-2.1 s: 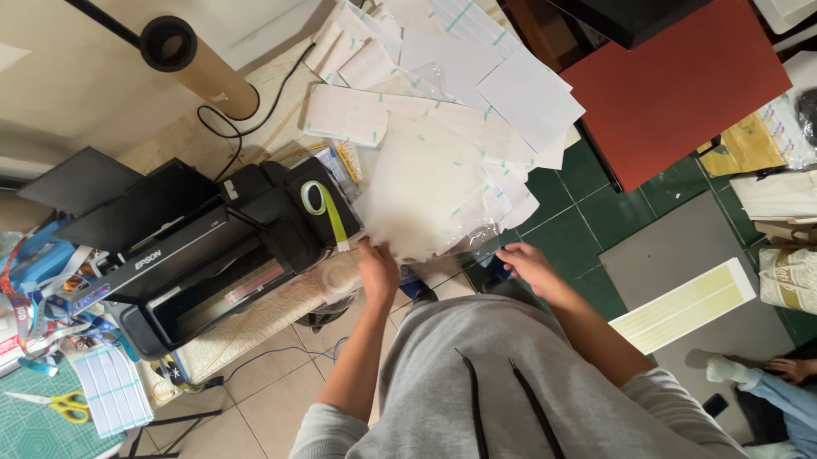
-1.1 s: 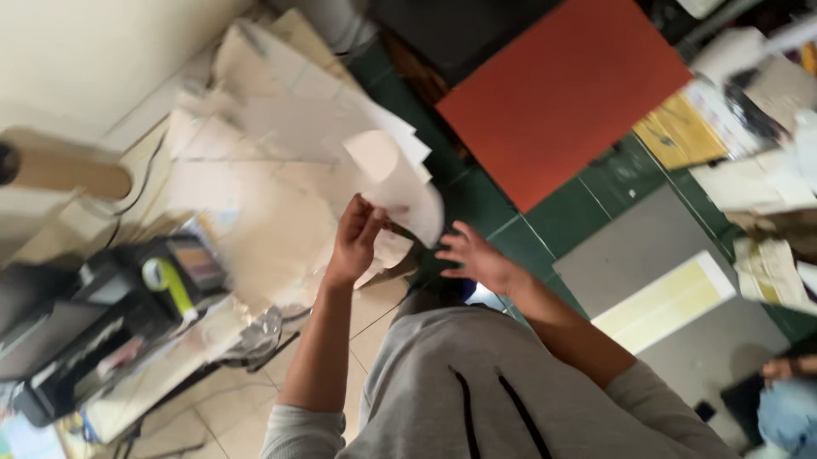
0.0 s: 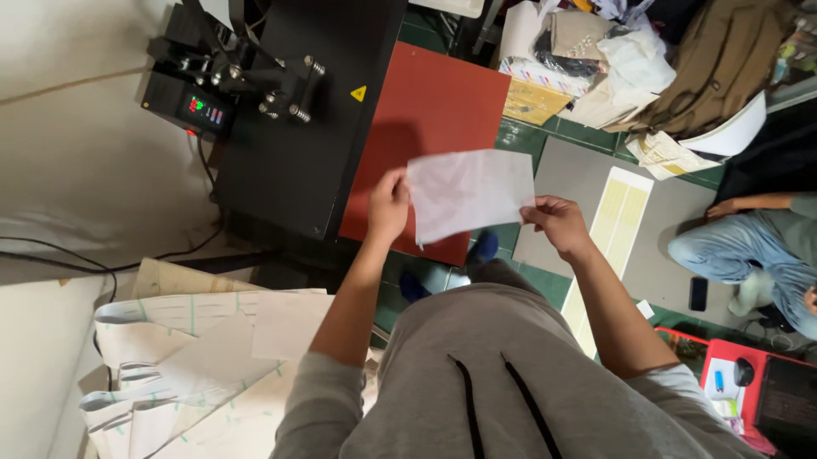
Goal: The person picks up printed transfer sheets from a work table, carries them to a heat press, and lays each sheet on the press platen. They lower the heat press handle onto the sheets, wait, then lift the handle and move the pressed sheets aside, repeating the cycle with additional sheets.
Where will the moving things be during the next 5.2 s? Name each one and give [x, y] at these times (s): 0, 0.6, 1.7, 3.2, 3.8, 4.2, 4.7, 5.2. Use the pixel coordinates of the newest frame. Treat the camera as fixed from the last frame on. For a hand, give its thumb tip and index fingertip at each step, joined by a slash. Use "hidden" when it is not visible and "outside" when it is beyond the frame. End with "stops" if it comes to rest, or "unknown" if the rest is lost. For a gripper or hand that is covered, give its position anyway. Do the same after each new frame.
translucent transfer sheet: [470, 194] [465, 117] [435, 88] stops
translucent transfer sheet: hidden hidden hidden hidden outside [277, 406] [361, 237] [449, 144]
left hand: [407, 182]/[408, 173] [427, 146]/[429, 146] [456, 125]/[435, 104] [356, 408]/[342, 420] [286, 453]/[279, 448] [260, 448]/[262, 435] [324, 287]/[324, 279] [429, 180]/[423, 176]
right hand: [526, 209]/[524, 208] [496, 148]/[494, 148] [466, 121]/[473, 127] [403, 255]/[396, 253] [432, 253]/[422, 246] [366, 360]/[316, 324] [438, 199]/[429, 190] [510, 133]/[506, 130]

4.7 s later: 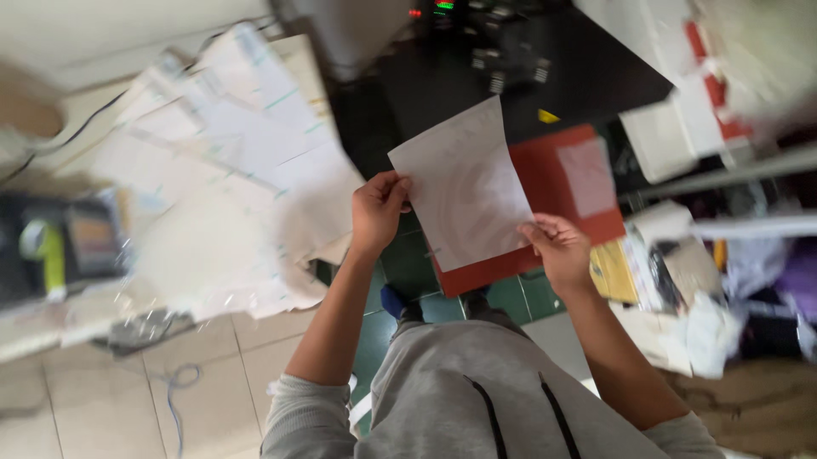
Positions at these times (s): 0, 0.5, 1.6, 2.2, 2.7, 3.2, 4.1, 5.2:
translucent transfer sheet: [462, 185] [570, 214] [558, 190] stops
translucent transfer sheet: hidden hidden hidden hidden hidden hidden [207, 239] [398, 187]
left hand: [403, 181]/[407, 178] [529, 217]/[527, 211] [534, 195]/[526, 196] [530, 196]/[521, 194] [496, 218]/[491, 216] [401, 283]/[395, 281] [248, 264]/[244, 254] [340, 204]/[344, 199]
right hand: [528, 230]/[529, 218] [611, 260]/[609, 256] [600, 297]/[603, 291] [595, 286]/[597, 281] [592, 282]/[591, 275] [504, 255]/[493, 247] [361, 273]/[355, 243] [459, 236]/[455, 227]

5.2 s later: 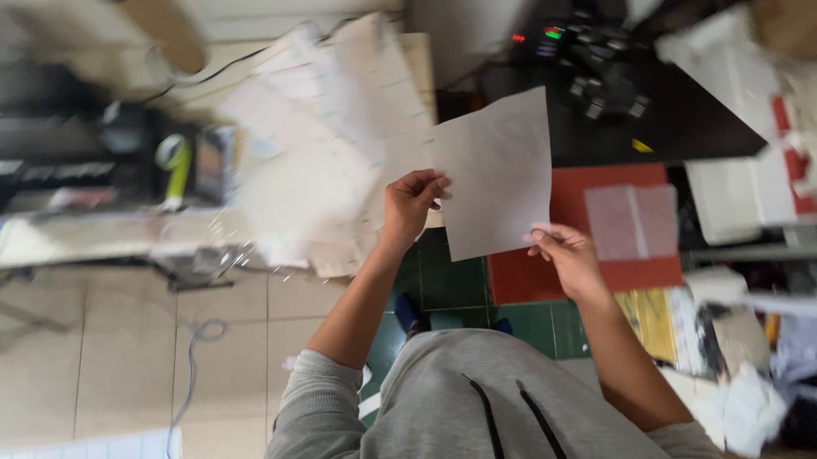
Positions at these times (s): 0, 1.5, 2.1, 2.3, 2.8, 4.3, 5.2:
translucent transfer sheet: [493, 176] [625, 274] [584, 230] [572, 230] [571, 231] [574, 224] [574, 224]
left hand: [440, 179]/[442, 176] [606, 261]/[595, 246] [560, 226]/[560, 227] [549, 226]/[547, 225] [548, 228]/[545, 227] [340, 241]/[316, 221] [316, 223]/[313, 210]
right hand: [537, 234]/[533, 227] [634, 297]/[629, 283] [619, 296]/[617, 288] [610, 307]/[605, 302] [607, 317]/[605, 314] [416, 273]/[409, 256] [388, 266]/[383, 248]

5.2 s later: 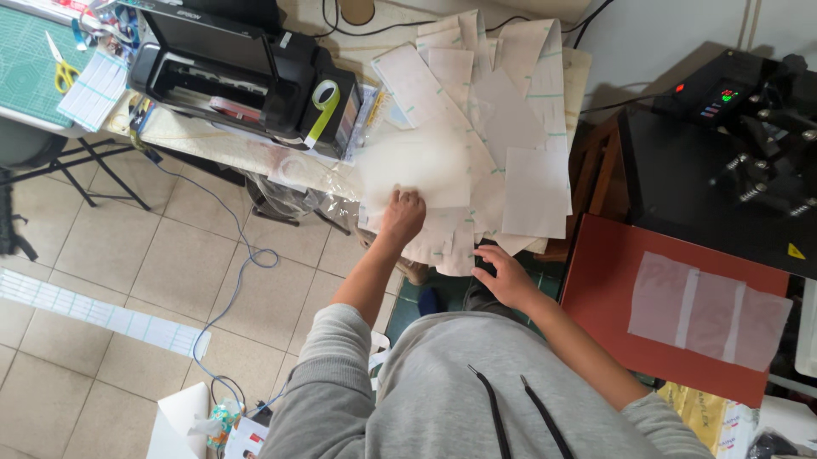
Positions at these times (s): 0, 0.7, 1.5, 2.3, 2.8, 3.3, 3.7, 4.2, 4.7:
translucent transfer sheet: [415, 168] [471, 163] [585, 221] [707, 320] [703, 363] [664, 349] [657, 355] [647, 363] [627, 294]
left hand: [419, 205]/[419, 193] [421, 176]/[423, 170] [497, 206]/[499, 203] [638, 349]/[654, 327] [625, 345]/[639, 341] [609, 341]/[611, 332] [580, 348]/[578, 344] [602, 340]/[613, 312] [592, 292]/[591, 292]
right hand: [475, 273]/[475, 254] [502, 213]/[496, 206] [607, 284]/[607, 273] [693, 377]/[697, 367] [795, 434]/[753, 405] [663, 390]/[658, 378] [693, 392]/[697, 384] [672, 376]/[666, 370] [655, 374]/[665, 362]

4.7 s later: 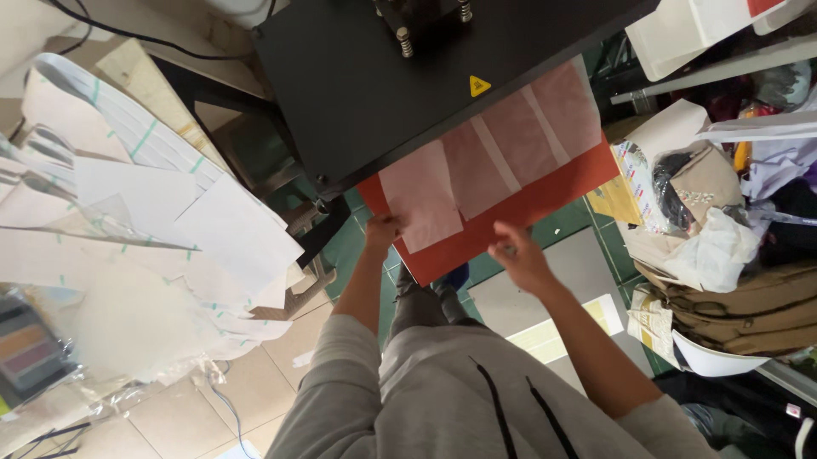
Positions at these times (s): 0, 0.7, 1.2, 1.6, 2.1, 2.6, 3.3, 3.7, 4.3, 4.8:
translucent transfer sheet: hidden hidden hidden hidden hidden [155, 289] [46, 351] [122, 293] [327, 263] [417, 243]
left hand: [403, 213]/[404, 209] [408, 208]/[402, 217] [404, 232]/[399, 229] [347, 298]/[340, 289] [221, 337]/[190, 331] [200, 321]/[164, 301] [87, 374]/[88, 359] [87, 340]/[95, 328] [245, 292]/[253, 281] [416, 278]/[420, 261]
right hand: [490, 249]/[496, 223] [500, 273]/[502, 254] [495, 276]/[498, 252] [424, 283]/[422, 251] [318, 302]/[310, 272] [298, 317]/[293, 288] [157, 336]/[159, 318] [238, 300]/[237, 293] [407, 306]/[405, 298] [454, 298]/[430, 301]

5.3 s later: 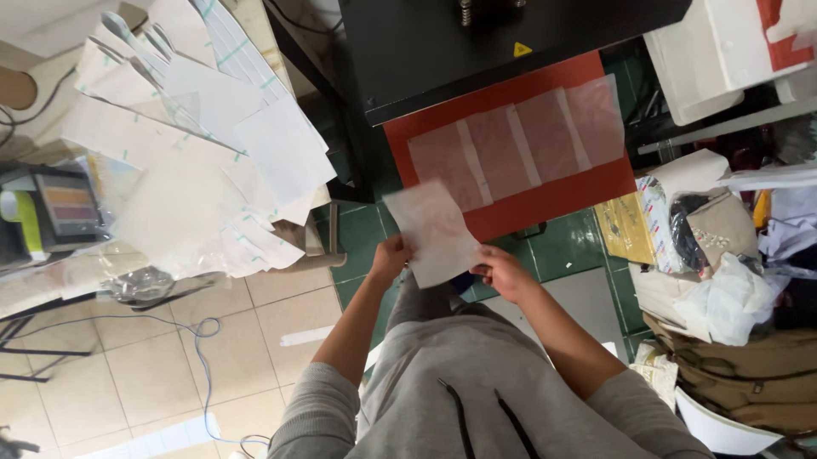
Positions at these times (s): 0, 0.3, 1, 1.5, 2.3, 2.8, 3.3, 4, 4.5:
translucent transfer sheet: [434, 232] [444, 203] [435, 184] [430, 183] [432, 177] [431, 176] [431, 174] [420, 170] [417, 186]
left hand: [414, 243]/[417, 239] [414, 208]/[418, 199] [413, 192]/[409, 190] [416, 193]/[396, 187] [508, 176]/[473, 150] [418, 192]/[399, 192] [406, 178]/[403, 183] [417, 217]/[408, 206] [483, 284]/[457, 286]
right hand: [478, 249]/[470, 245] [480, 227]/[484, 216] [540, 242]/[545, 243] [548, 229]/[551, 228] [614, 236]/[612, 238] [609, 205]/[604, 202] [573, 196]/[576, 194] [427, 187]/[411, 172] [451, 225]/[434, 215]

